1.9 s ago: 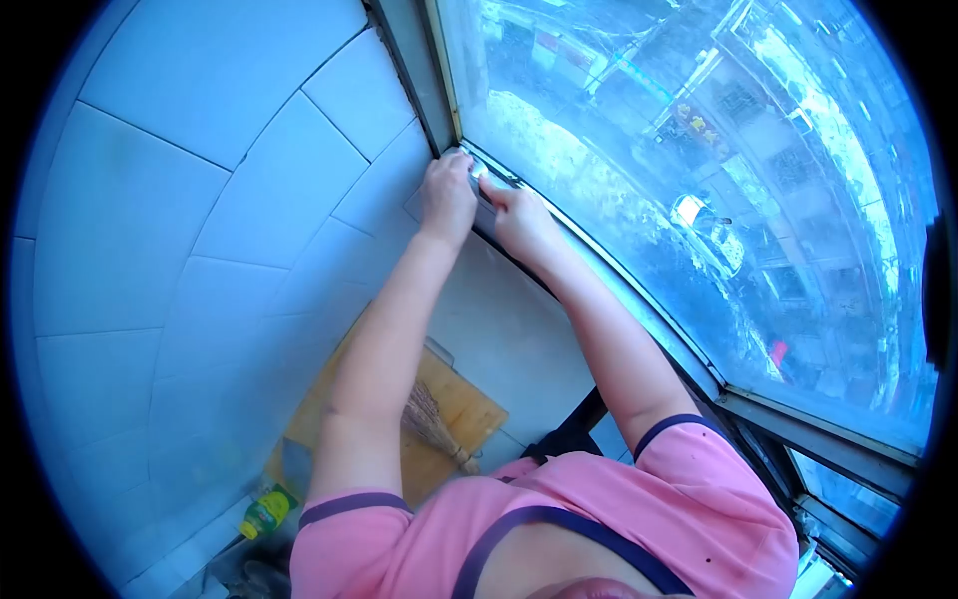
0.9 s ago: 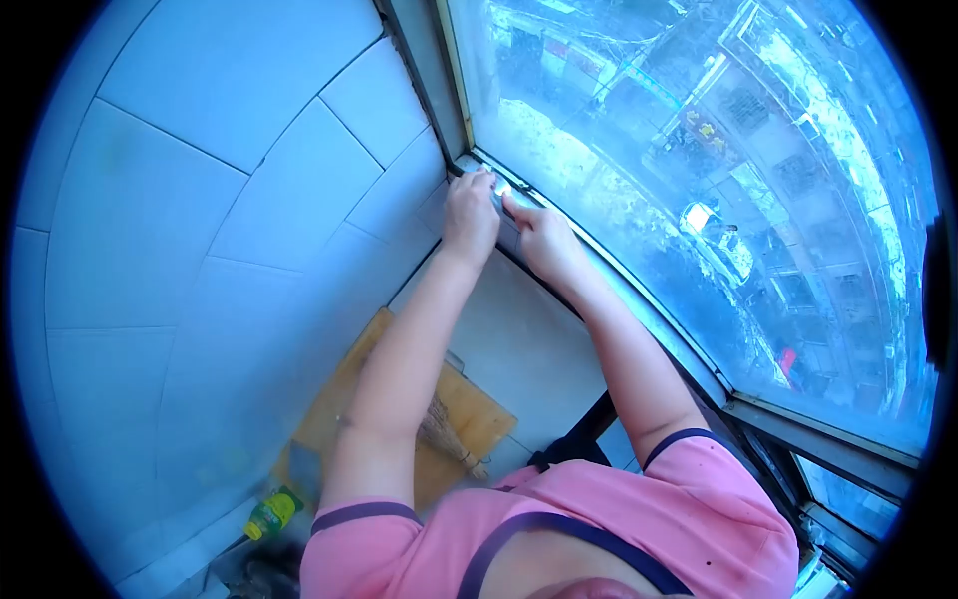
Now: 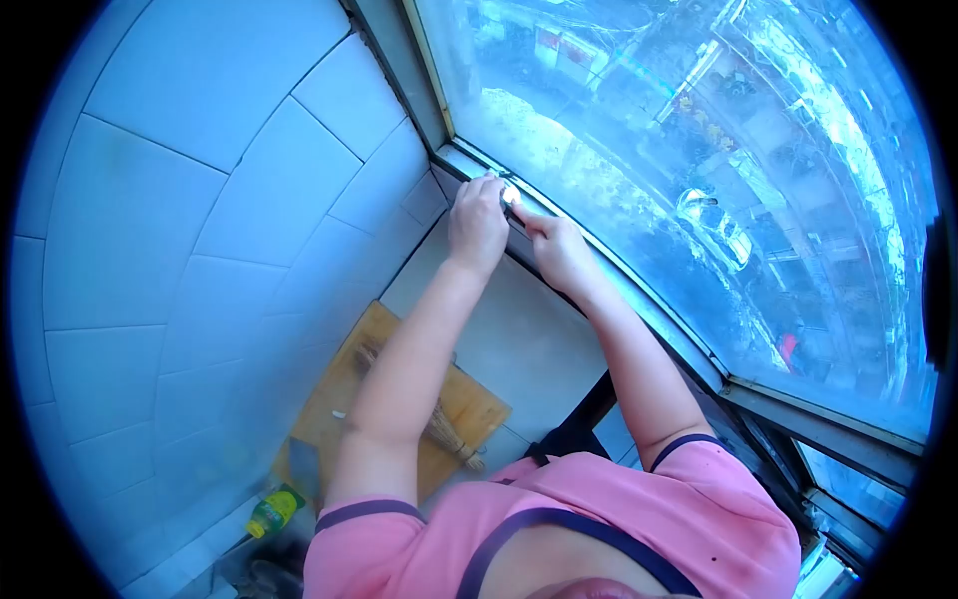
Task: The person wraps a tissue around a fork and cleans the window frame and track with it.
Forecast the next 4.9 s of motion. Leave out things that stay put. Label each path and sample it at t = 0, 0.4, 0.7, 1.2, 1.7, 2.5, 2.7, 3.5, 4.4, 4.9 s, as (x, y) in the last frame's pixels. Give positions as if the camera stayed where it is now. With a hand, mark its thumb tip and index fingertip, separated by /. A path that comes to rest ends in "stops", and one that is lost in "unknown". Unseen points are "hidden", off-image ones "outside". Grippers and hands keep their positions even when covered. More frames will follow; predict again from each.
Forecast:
metal fork: (515, 202) (514, 200) (516, 200) (461, 241) (444, 434) (462, 452) (485, 436) (506, 388) (539, 411) (575, 310)
white tissue: (506, 193) (503, 192) (505, 193) (432, 227) (375, 479) (428, 486) (437, 474) (499, 422) (521, 435) (514, 329)
left hand: (491, 198)/(499, 186) (487, 194)/(492, 181) (490, 199)/(499, 186) (424, 229)/(405, 215) (346, 454)/(361, 436) (420, 495)/(422, 470) (424, 481)/(421, 461) (482, 427)/(481, 413) (492, 426)/(487, 403) (505, 317)/(500, 302)
right hand: (536, 228)/(516, 205) (533, 222)/(515, 205) (538, 227)/(518, 208) (507, 282)/(480, 239) (440, 463)/(443, 452) (447, 484)/(462, 475) (486, 439)/(482, 454) (514, 401)/(512, 384) (536, 435)/(540, 419) (582, 348)/(574, 314)

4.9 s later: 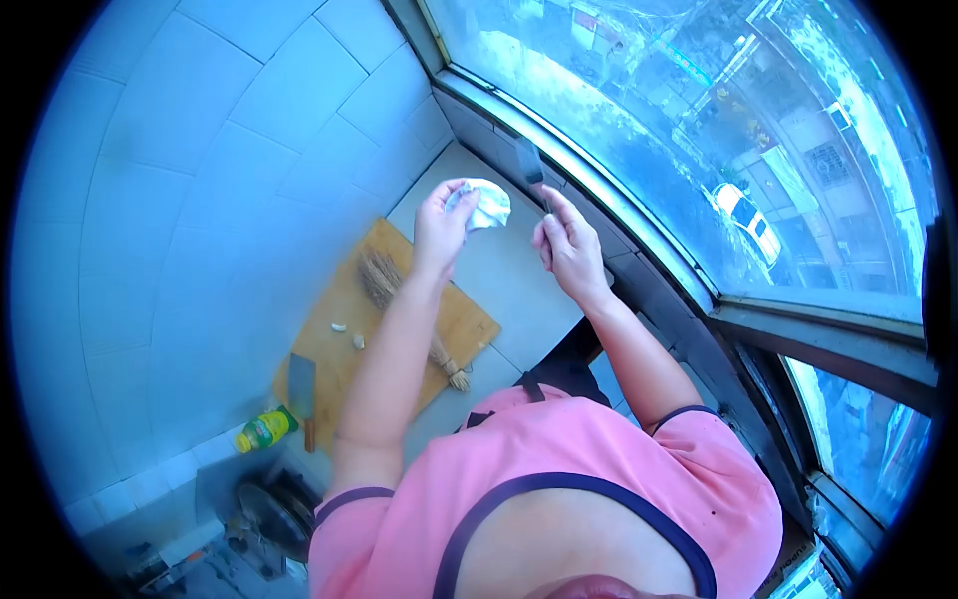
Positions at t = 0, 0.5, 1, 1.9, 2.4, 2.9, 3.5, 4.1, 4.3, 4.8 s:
metal fork: (539, 186) (514, 123) (514, 121) (507, 111) (491, 99) (501, 104) (493, 98) (466, 81) (490, 97) (472, 86)
white tissue: (484, 204) (493, 114) (501, 114) (498, 103) (485, 95) (493, 96) (488, 94) (459, 77) (483, 93) (464, 83)
left hand: (473, 188)/(472, 181) (491, 103)/(485, 97) (499, 123)/(497, 105) (491, 110)/(490, 97) (483, 104)/(477, 89) (492, 110)/(488, 99) (483, 103)/(479, 92) (465, 88)/(455, 74) (484, 106)/(481, 88) (464, 92)/(460, 81)
right hand: (546, 222)/(540, 193) (541, 159)/(520, 121) (540, 155)/(516, 121) (527, 141)/(510, 113) (513, 135)/(497, 103) (518, 140)/(503, 105) (514, 135)/(495, 104) (484, 107)/(470, 81) (506, 125)/(492, 100) (493, 111)/(478, 85)

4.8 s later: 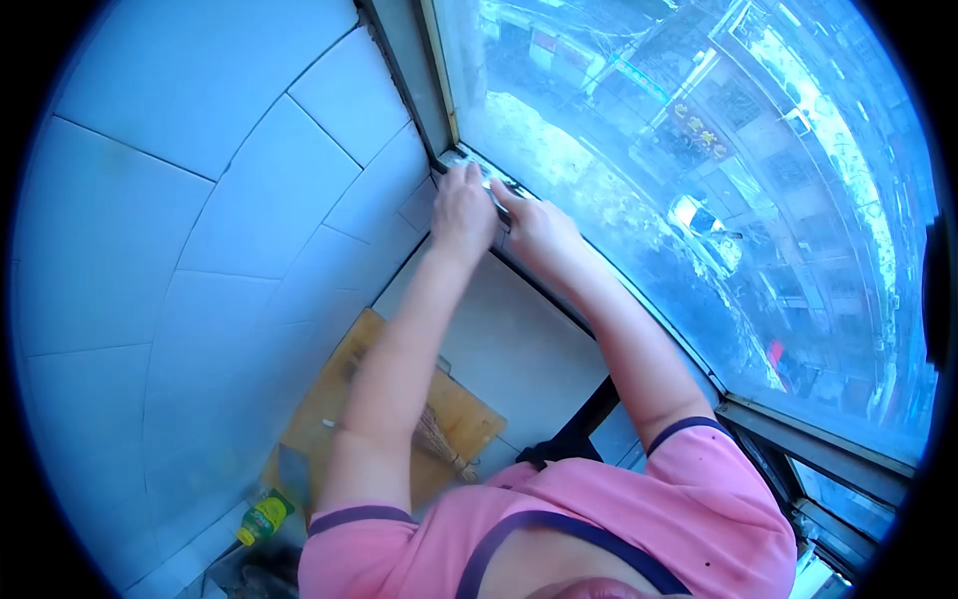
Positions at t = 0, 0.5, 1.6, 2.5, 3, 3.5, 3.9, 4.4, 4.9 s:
metal fork: (494, 186) (484, 177) (496, 201) (497, 195) (482, 180) (540, 227) (525, 219) (510, 202) (508, 201)
white tissue: (477, 172) (463, 163) (477, 189) (484, 184) (467, 169) (526, 218) (513, 206) (497, 194) (497, 190)
left hand: (479, 186)/(472, 168) (470, 182)/(465, 163) (476, 197)/(462, 175) (476, 196)/(478, 179) (463, 180)/(466, 167) (515, 227)/(517, 213) (506, 220)/(508, 205) (490, 203)/(493, 189) (490, 203)/(491, 188)
right hand: (522, 223)/(500, 182) (513, 216)/(487, 176) (527, 247)/(504, 202) (523, 230)/(497, 190) (518, 220)/(492, 182) (566, 267)/(543, 227) (546, 248)/(525, 213) (539, 237)/(516, 204) (540, 236)/(519, 208)

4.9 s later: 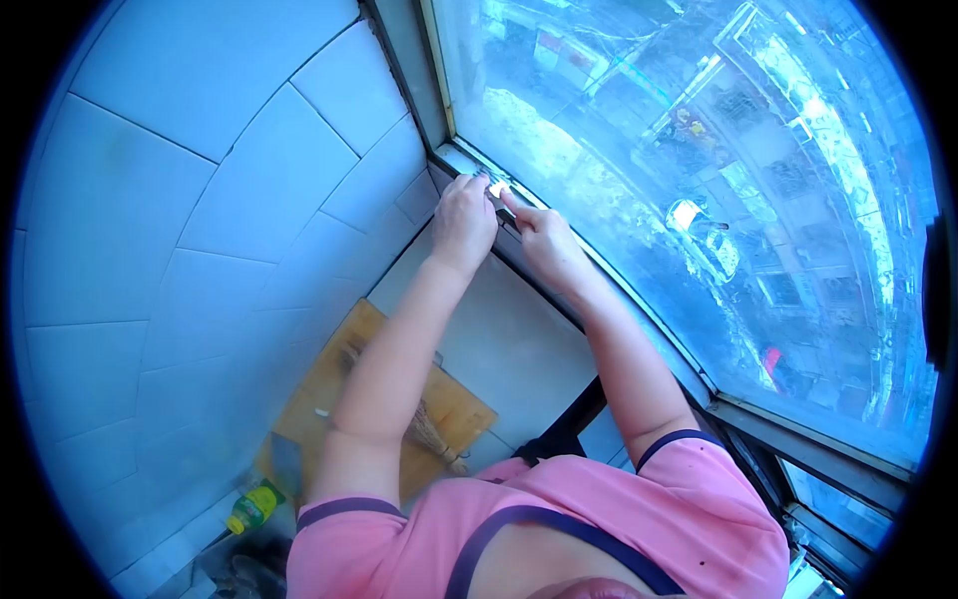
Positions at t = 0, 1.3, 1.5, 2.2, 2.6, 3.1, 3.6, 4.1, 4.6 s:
metal fork: (501, 193) (502, 207) (497, 195) (512, 210) (505, 212) (536, 223) (548, 218) (531, 206) (534, 208)
white tissue: (491, 183) (487, 191) (487, 183) (501, 194) (493, 193) (522, 206) (530, 205) (518, 193) (518, 194)
left hand: (483, 195)/(485, 181) (481, 205)/(484, 188) (481, 198)/(483, 182) (494, 208)/(499, 194) (482, 198)/(480, 191) (524, 221)/(515, 209) (538, 216)/(528, 203) (519, 202)/(511, 187) (523, 209)/(512, 190)
right hand: (532, 228)/(512, 200) (519, 232)/(508, 201) (516, 230)/(502, 199) (525, 236)/(518, 206) (515, 259)/(504, 219) (553, 279)/(536, 228) (566, 267)/(547, 224) (545, 252)/(531, 208) (550, 254)/(536, 208)

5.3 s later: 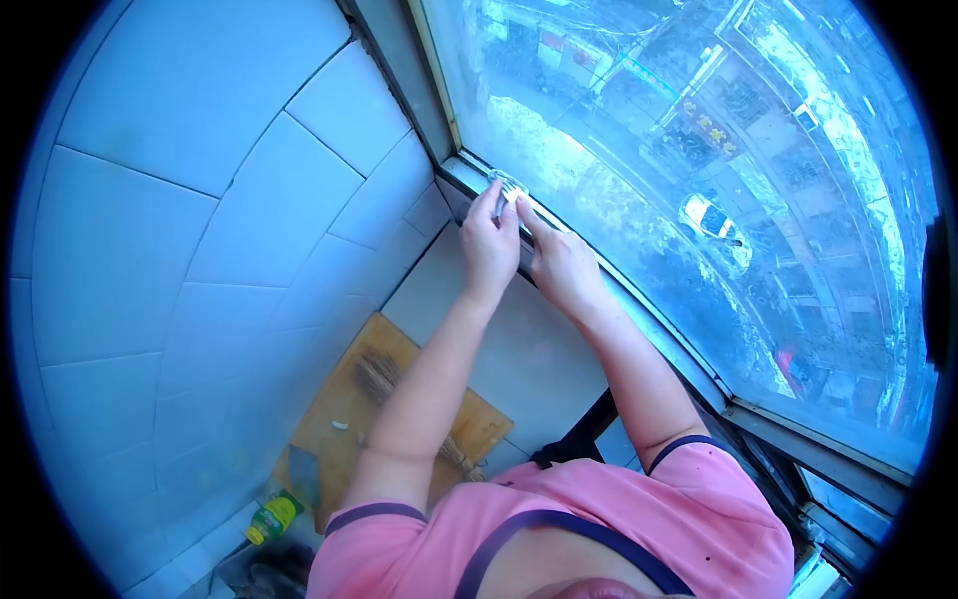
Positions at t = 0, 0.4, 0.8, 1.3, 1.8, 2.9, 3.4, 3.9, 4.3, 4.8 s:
metal fork: (518, 198) (493, 187) (482, 178) (444, 232) (497, 324) (482, 461) (550, 306) (535, 226) (515, 211) (523, 222)
white tissue: (503, 189) (484, 175) (473, 167) (439, 202) (472, 317) (470, 478) (492, 256) (494, 215) (496, 209) (510, 208)
left hand: (507, 204)/(495, 181) (487, 196)/(470, 173) (482, 185)/(463, 164) (414, 211)/(414, 202) (453, 330)/(441, 310) (461, 470)/(465, 454) (484, 241)/(482, 233) (490, 193)/(480, 194) (488, 195)/(486, 185) (505, 218)/(503, 197)
right hand: (540, 248)/(522, 200) (514, 234)/(496, 185) (503, 220)/(484, 177) (489, 279)/(453, 234) (506, 351)/(507, 335) (476, 487)/(472, 467) (567, 344)/(558, 307) (555, 265)/(536, 225) (543, 257)/(517, 213) (550, 265)/(521, 219)

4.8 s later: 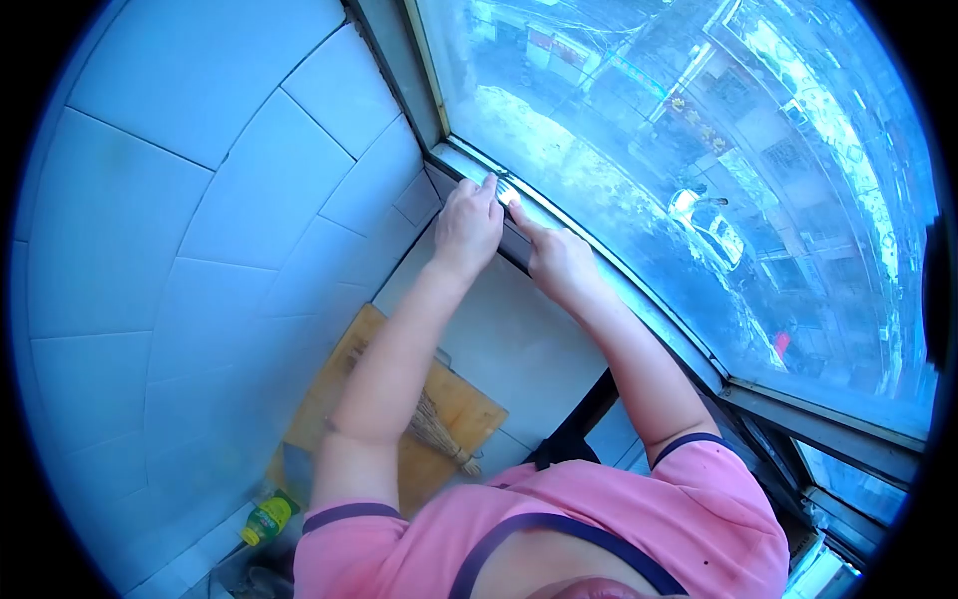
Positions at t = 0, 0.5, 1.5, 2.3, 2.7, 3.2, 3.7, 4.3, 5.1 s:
metal fork: (512, 202) (499, 191) (466, 172) (467, 178) (476, 178) (472, 174) (466, 167) (473, 172) (619, 322)
white tissue: (498, 190) (487, 181) (453, 159) (448, 180) (451, 179) (453, 164) (450, 156) (454, 159) (598, 322)
left hand: (494, 200)/(492, 180) (485, 188)/(479, 167) (467, 182)/(462, 165) (442, 179)/(437, 159) (449, 178)/(447, 159) (451, 178)/(451, 160) (450, 174)/(451, 156) (452, 181)/(454, 163) (595, 316)/(603, 295)
right hand: (539, 244)/(509, 200) (527, 235)/(500, 191) (493, 210)/(469, 174) (500, 218)/(476, 175) (508, 225)/(483, 179) (502, 216)/(480, 174) (499, 203)/(471, 164) (500, 202)/(474, 170) (625, 359)/(619, 321)

